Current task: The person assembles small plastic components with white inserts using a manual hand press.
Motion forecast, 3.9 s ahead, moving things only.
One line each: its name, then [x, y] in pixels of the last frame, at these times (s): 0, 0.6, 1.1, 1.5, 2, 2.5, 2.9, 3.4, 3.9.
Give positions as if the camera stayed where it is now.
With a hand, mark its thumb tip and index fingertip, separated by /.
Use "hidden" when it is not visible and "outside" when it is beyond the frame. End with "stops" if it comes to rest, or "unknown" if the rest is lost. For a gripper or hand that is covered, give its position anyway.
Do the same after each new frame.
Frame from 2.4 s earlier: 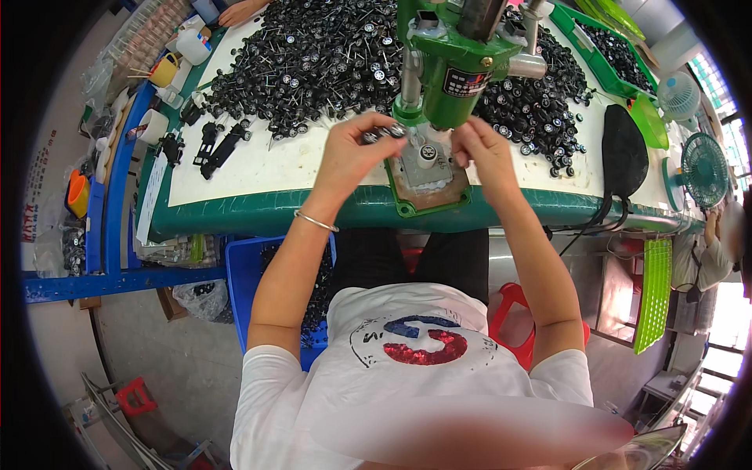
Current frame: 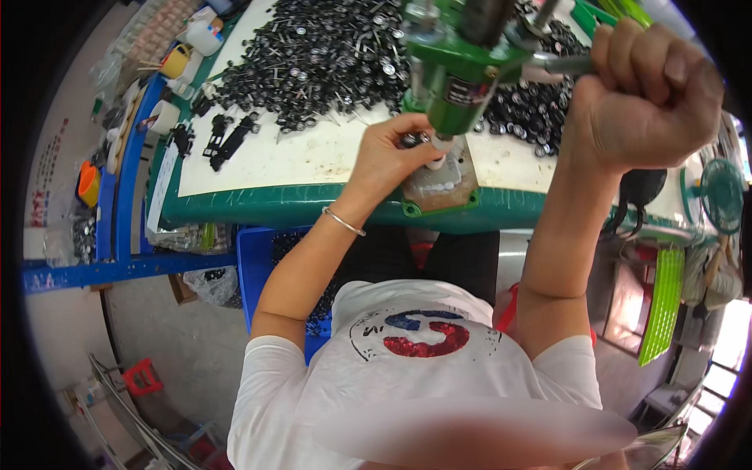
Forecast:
metal press lever: [578, 65] [562, 43] [553, 2] [543, 18] stops
bunch of black wheels on axles: [412, 139] [426, 137] [346, 105] [357, 101] [362, 110] [389, 128] [412, 132] [349, 119] [312, 138]
small black wheel: hidden hidden hidden hidden [477, 122] [434, 150] [434, 156] hidden hidden
left hand: [445, 150]/[442, 128] [456, 146]/[454, 126] [367, 105]/[360, 104] [371, 110]/[356, 100] [377, 119]/[382, 101] [409, 138]/[412, 129] [435, 148]/[437, 137] [370, 127]/[368, 125] [330, 125]/[332, 122]

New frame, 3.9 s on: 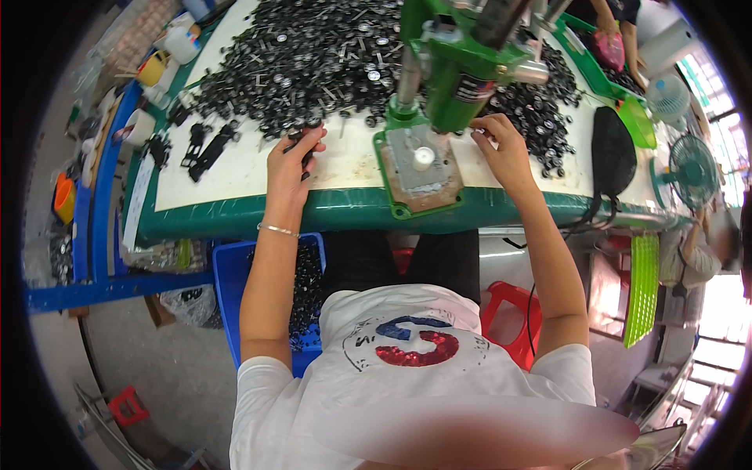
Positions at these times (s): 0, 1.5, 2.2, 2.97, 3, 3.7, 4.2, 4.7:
metal press lever: [542, 29] [542, 29] [548, 35] [573, 65] [570, 63] [532, 33] stops
bunch of black wheels on axles: [301, 143] [403, 139] [406, 139] [403, 144] [403, 144] [333, 113] [357, 123] [387, 133]
small black wheel: [479, 129] [426, 159] [426, 159] [426, 159] [426, 159] hidden hidden hidden
small black wheel: hidden hidden hidden hidden hidden [481, 131] [466, 135] [424, 153]
left hand: [319, 130]/[320, 128] [430, 148]/[428, 137] [434, 150]/[432, 136] [426, 155]/[423, 140] [427, 154]/[425, 138] [344, 118]/[329, 117] [380, 129]/[379, 126] [414, 144]/[412, 137]
right hand: [474, 137]/[470, 125] [470, 125]/[454, 122] unknown

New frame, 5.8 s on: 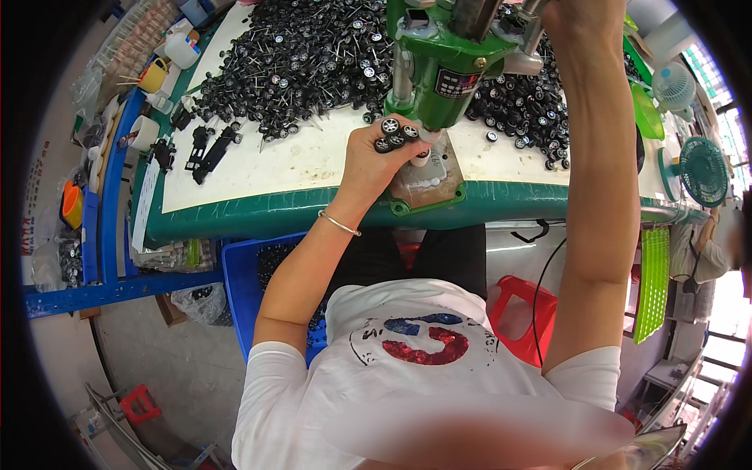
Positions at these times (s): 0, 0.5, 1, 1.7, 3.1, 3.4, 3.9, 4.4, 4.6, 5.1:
metal press lever: [533, 28] [565, 55] [544, 20] [527, 21] stops
bunch of black wheels on axles: [396, 136] [395, 139] [395, 134] [356, 111] [286, 127] [319, 114] hidden hidden hidden hidden
small black wheel: [491, 136] [491, 136] [491, 136] [494, 124] [421, 150] stops
black wheel on axle: hidden hidden hidden hidden hidden hidden [307, 125] [363, 140] stops
left hand: [428, 144]/[422, 138] [425, 148]/[421, 139] [423, 143]/[421, 133] [369, 120]/[360, 112] [297, 126]/[288, 119] [330, 115]/[324, 106] [330, 121]/[331, 110] [359, 139]/[360, 136] stops

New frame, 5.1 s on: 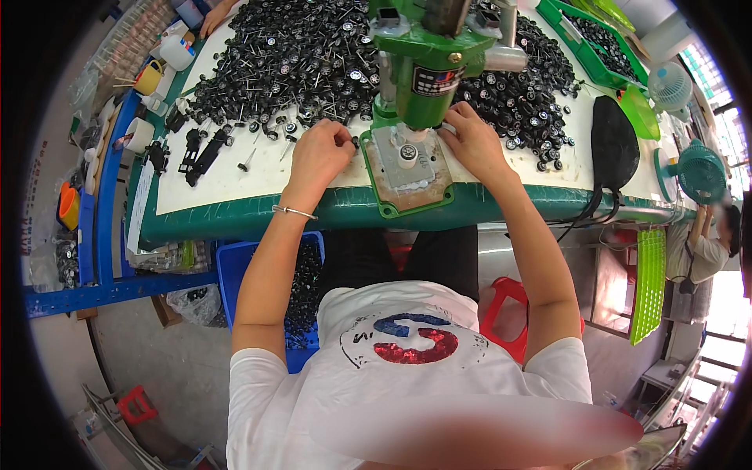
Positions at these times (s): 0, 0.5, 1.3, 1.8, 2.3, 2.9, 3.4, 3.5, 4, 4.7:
metal press lever: [510, 21] [510, 21] [510, 21] hidden hidden [571, 49] [604, 72] [594, 70] [502, 6] [539, 29]
black wheel on axle: [351, 141] [344, 140] [407, 139] [407, 143] [410, 143] [402, 145] [403, 134] [401, 133] hidden hidden
left hand: [345, 143]/[343, 140] [341, 138]/[341, 135] [412, 143]/[413, 134] [415, 145]/[415, 139] [415, 146]/[415, 137] [415, 145]/[416, 137] [414, 128]/[417, 120] [414, 126]/[417, 119] [340, 124]/[350, 114] [244, 169]/[257, 157]
right hand: [444, 132]/[441, 119] [446, 138]/[444, 122] [540, 5]/[516, 5] unknown

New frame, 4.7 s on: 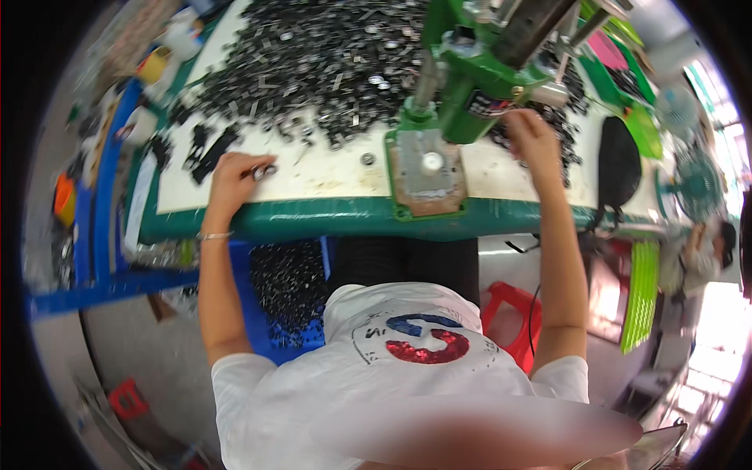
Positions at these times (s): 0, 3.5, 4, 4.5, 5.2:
bunch of black wheels on axles: [263, 172] [389, 156] [362, 157] [476, 220] [328, 150]
left hand: [256, 168]/[271, 157] [400, 133]/[401, 118] [370, 164]/[365, 152] [480, 226]/[480, 207] [350, 147]/[346, 140]
right hand: [511, 117]/[505, 117] outside [533, 93]/[524, 88] [467, 144]/[457, 131] [490, 168]/[485, 156]

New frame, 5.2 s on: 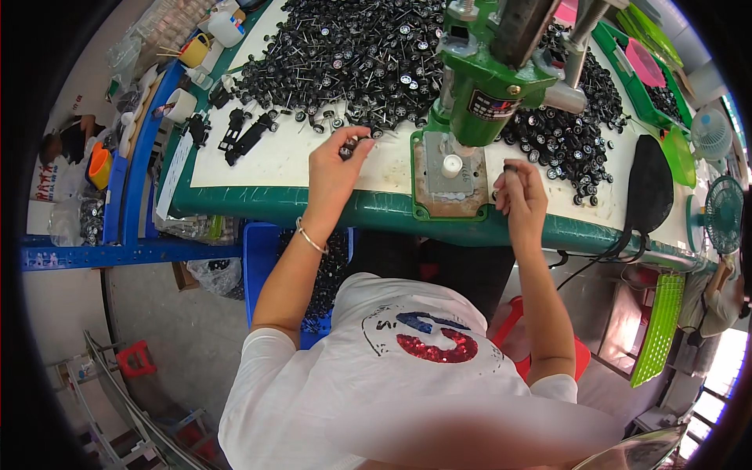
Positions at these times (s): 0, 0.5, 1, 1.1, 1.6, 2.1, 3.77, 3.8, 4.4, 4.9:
metal press lever: [577, 59] [577, 59] [577, 59] [577, 59] [577, 59] [577, 59] hidden hidden [604, 40] hidden
bunch of black wheels on axles: [351, 145] [366, 124] [346, 105] [356, 106] [382, 120] [346, 122] [428, 152] [428, 151] [450, 143] [353, 123]
small black wheel: [510, 169] [513, 147] [499, 150] [492, 155] [468, 158] [451, 162] [451, 168] [451, 168] hidden hidden
left hand: [373, 143]/[370, 136] [374, 127]/[357, 125] [363, 102]/[359, 105] [370, 102]/[363, 107] [391, 124]/[379, 121] [364, 129]/[365, 110] [457, 161]/[456, 136] [457, 161]/[457, 133] [468, 156]/[466, 140] [370, 115]/[370, 109]
right hand: [512, 175]/[508, 162] [523, 150]/[519, 140] [510, 153]/[500, 138] [502, 152]/[491, 139] [471, 169]/[470, 156] [456, 172]/[453, 157] unknown

